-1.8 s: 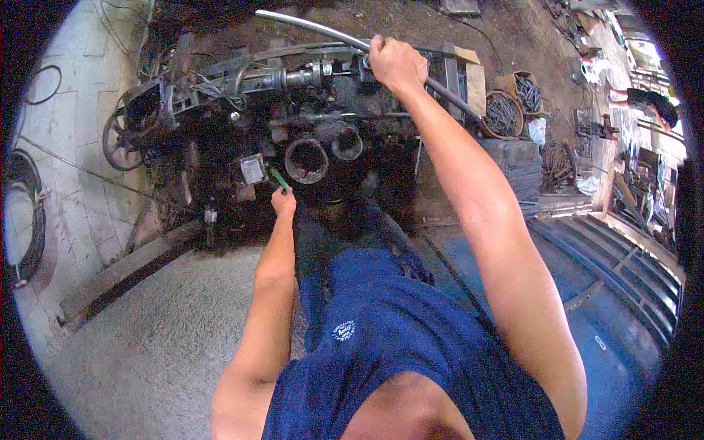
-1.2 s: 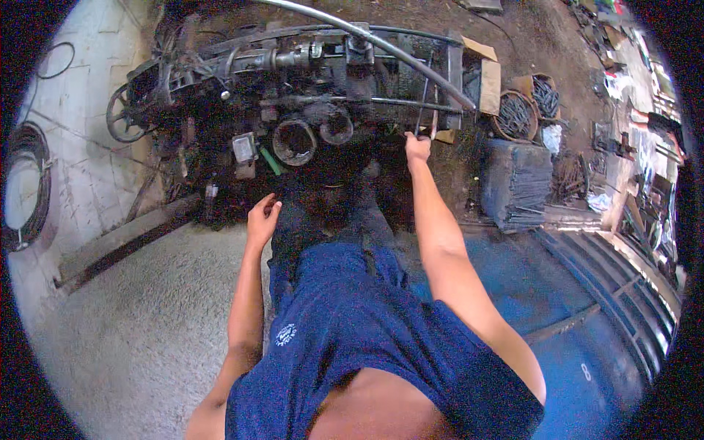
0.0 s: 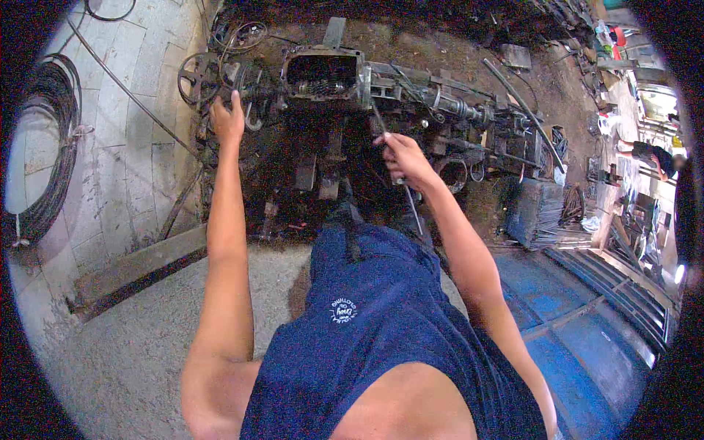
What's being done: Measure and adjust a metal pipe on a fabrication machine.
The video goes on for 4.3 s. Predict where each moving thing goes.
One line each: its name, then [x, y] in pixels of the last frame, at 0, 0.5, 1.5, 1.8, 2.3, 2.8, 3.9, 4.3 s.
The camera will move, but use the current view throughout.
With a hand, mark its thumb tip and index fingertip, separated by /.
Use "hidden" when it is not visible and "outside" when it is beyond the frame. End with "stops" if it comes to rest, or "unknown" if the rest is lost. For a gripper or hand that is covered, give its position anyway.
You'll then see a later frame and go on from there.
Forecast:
thin metal rod tool: [397, 166] [357, 133] [366, 110] [397, 93] [383, 73] [380, 75] [486, 195] [504, 194]
left hand: [234, 92]/[227, 98] [237, 74]/[255, 86] [222, 85]/[237, 92] [235, 67]/[242, 84] [236, 66]/[246, 86] [235, 71]/[244, 92] [288, 113]/[256, 111] [370, 196]/[364, 195]
right hand: [385, 136]/[378, 145] [347, 101]/[343, 107] [362, 111]/[368, 113] [392, 93]/[404, 95] [384, 75]/[394, 74] [385, 78]/[396, 76] [493, 216]/[490, 223] [503, 207]/[503, 207]

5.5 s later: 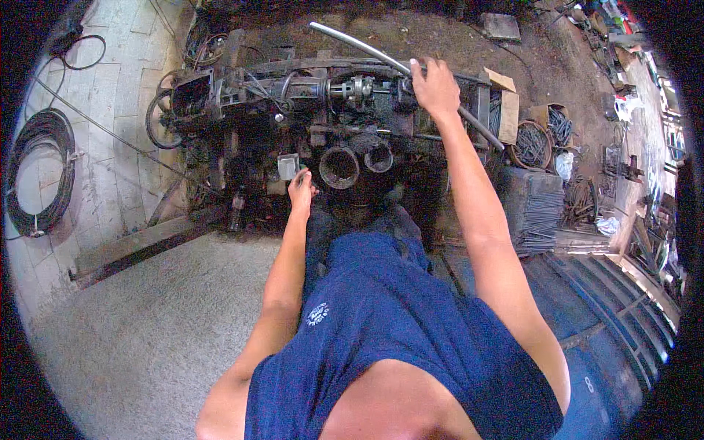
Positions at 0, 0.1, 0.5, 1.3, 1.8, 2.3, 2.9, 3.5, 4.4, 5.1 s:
right hand: [416, 62]/[427, 59] [414, 61]/[428, 67] [417, 61]/[429, 70] [419, 62]/[428, 72] [421, 61]/[429, 72] [423, 62]/[433, 74] [421, 63]/[431, 75] [425, 62]/[434, 76] stops

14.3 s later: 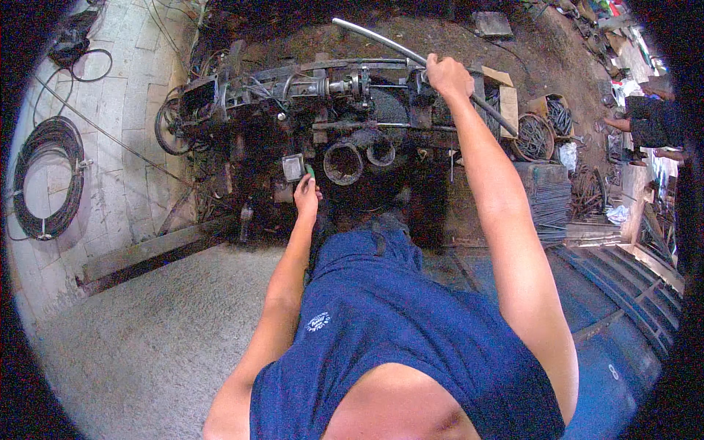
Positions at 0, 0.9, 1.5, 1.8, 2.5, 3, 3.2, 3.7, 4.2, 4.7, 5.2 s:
long metal pipe handle: [435, 67] [435, 67] [436, 68] [435, 67] [439, 68] [441, 68] [441, 68] [441, 70] [445, 70] [456, 66] [469, 71]
left hand: [312, 178]/[311, 174] [312, 177]/[311, 174] [312, 178]/[311, 174] [312, 178]/[311, 174] [312, 178]/[312, 174] [312, 178]/[312, 174] [313, 180]/[313, 176] [322, 196]/[316, 193] [329, 192]/[323, 190] [321, 199]/[306, 195] [396, 38]/[399, 10]
right hand: [433, 55]/[444, 69] [434, 55]/[445, 69] [433, 55]/[445, 70] [433, 56]/[445, 70] [438, 56]/[449, 69] [442, 57]/[453, 71] [443, 58]/[454, 70] [439, 56]/[451, 70] [441, 56]/[456, 74] [457, 64]/[474, 71] [537, 120]/[522, 116]

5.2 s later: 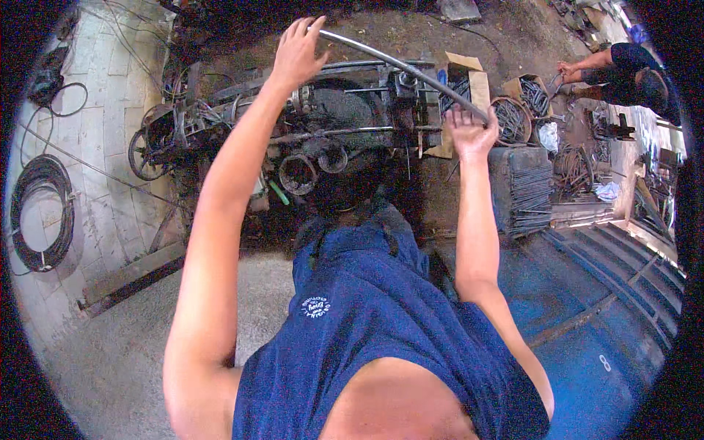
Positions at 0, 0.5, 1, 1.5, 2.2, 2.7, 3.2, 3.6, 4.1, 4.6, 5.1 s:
long metal pipe handle: [405, 67] [393, 82] [396, 91] [421, 72] [416, 82] [405, 69] stops
dark steel rod workpiece: hidden hidden [390, 89] [390, 89] [390, 89] [390, 89] [392, 88] [400, 86] [451, 119] [467, 149] [472, 134]
left hand: [326, 46]/[323, 17] [334, 99]/[326, 99] [340, 154]/[345, 158] [256, 216]/[269, 219] [267, 217]/[275, 219] [265, 226]/[272, 228] [274, 244]/[283, 250] [278, 252]/[283, 254] [275, 233]/[278, 239] [285, 131]/[278, 120] [347, 82]/[336, 74]
right hand: [492, 108]/[475, 105] [489, 59]/[485, 63] outside/[402, 7] [404, 102]/[413, 109] [405, 73]/[423, 50] [428, 89]/[423, 70] [416, 97]/[414, 85] [422, 96]/[415, 83] [465, 132]/[468, 131] [467, 151]/[467, 150] [480, 132]/[476, 130]

